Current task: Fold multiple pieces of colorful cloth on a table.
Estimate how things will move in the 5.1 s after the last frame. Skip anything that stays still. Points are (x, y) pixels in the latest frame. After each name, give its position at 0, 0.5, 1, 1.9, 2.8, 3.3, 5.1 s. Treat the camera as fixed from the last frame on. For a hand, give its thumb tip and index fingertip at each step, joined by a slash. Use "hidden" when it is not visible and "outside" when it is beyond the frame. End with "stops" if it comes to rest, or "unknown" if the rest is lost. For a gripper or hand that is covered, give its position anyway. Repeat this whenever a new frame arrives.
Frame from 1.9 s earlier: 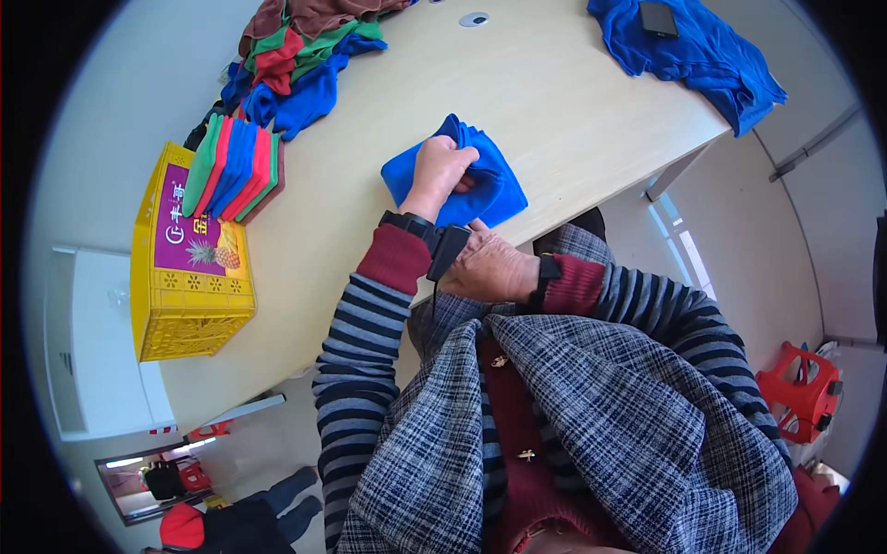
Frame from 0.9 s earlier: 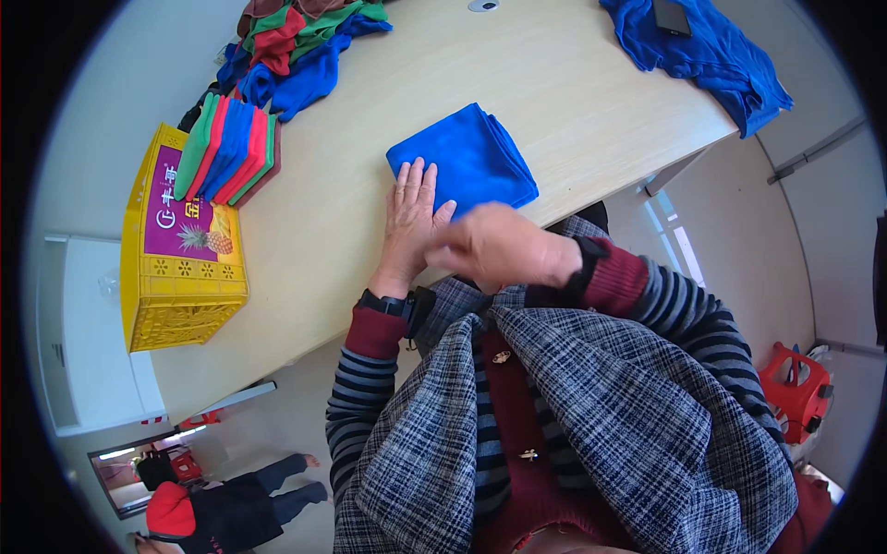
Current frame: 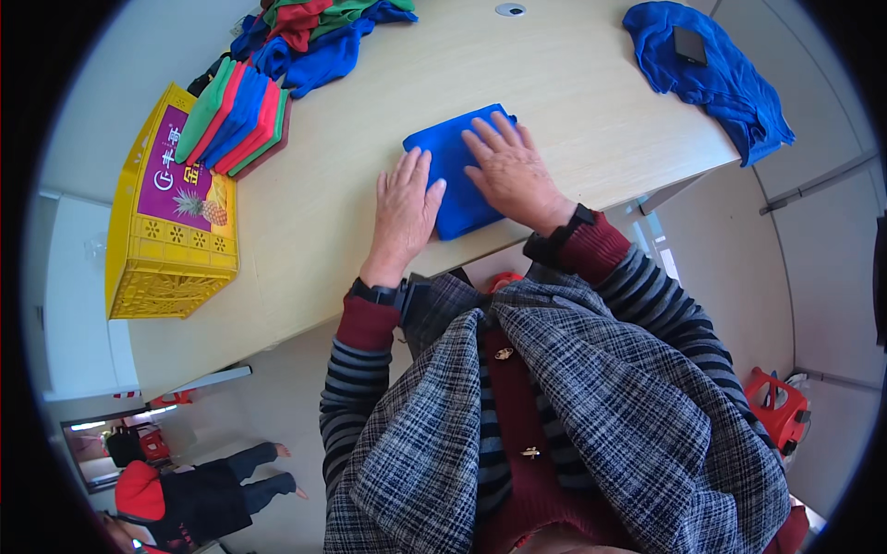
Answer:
left hand: (448, 190)/(427, 153) (459, 188)/(438, 152) (455, 217)/(458, 180) (443, 247)/(449, 203) (363, 391)/(369, 411) (268, 434)/(276, 447) (263, 339)/(258, 344)

